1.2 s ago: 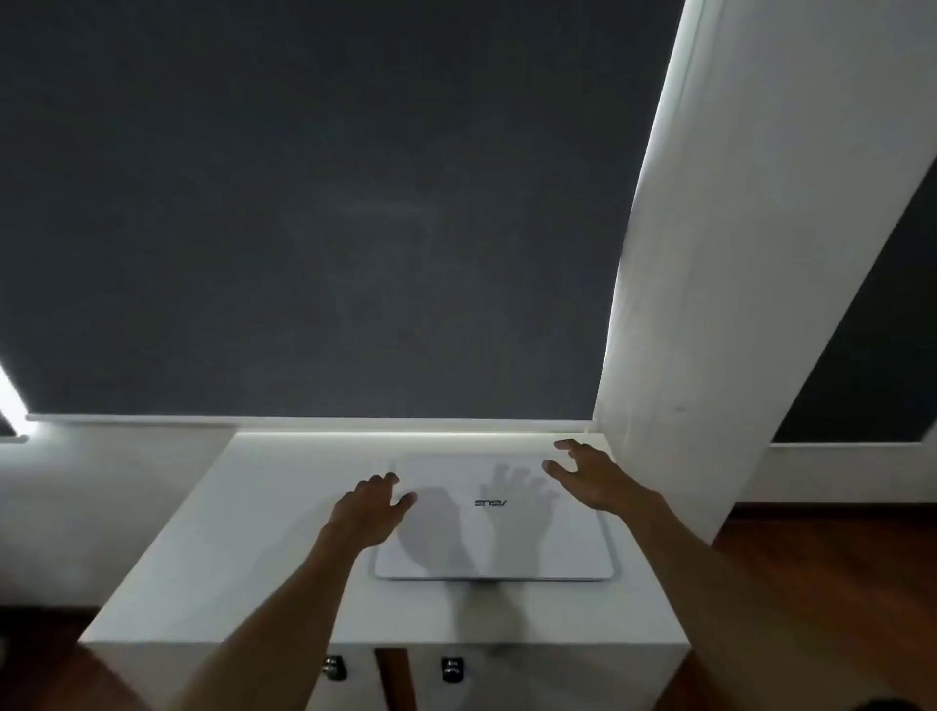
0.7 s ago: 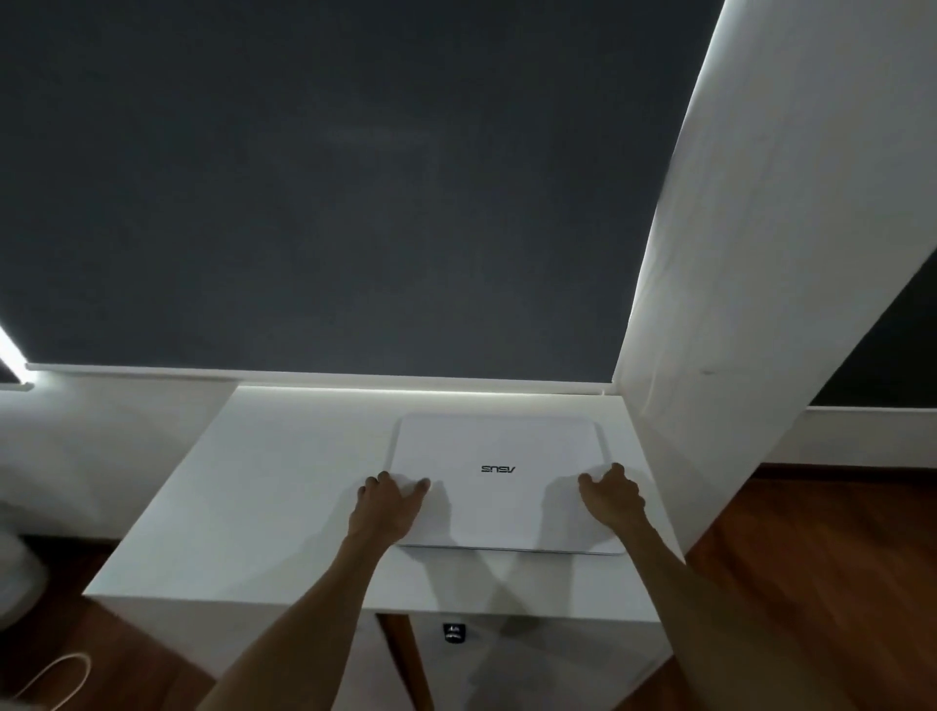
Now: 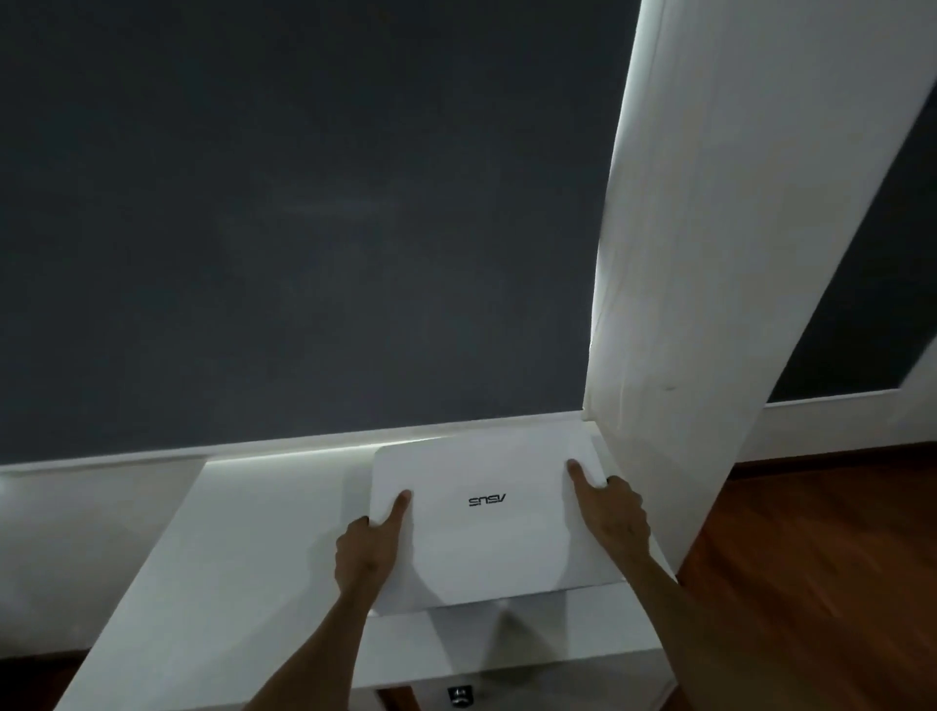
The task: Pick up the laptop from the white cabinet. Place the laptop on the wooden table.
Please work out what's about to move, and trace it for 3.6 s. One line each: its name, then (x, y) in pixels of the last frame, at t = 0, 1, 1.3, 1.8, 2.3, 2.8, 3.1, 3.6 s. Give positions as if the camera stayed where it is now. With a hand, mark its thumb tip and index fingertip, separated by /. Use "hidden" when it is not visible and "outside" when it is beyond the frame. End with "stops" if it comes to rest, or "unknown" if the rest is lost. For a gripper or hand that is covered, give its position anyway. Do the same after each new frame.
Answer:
white ASUS laptop: (490, 513) outside outside outside outside outside outside outside
left hand: (406, 490)/(385, 532) outside outside outside outside outside outside outside
right hand: (573, 461)/(605, 490) outside unknown

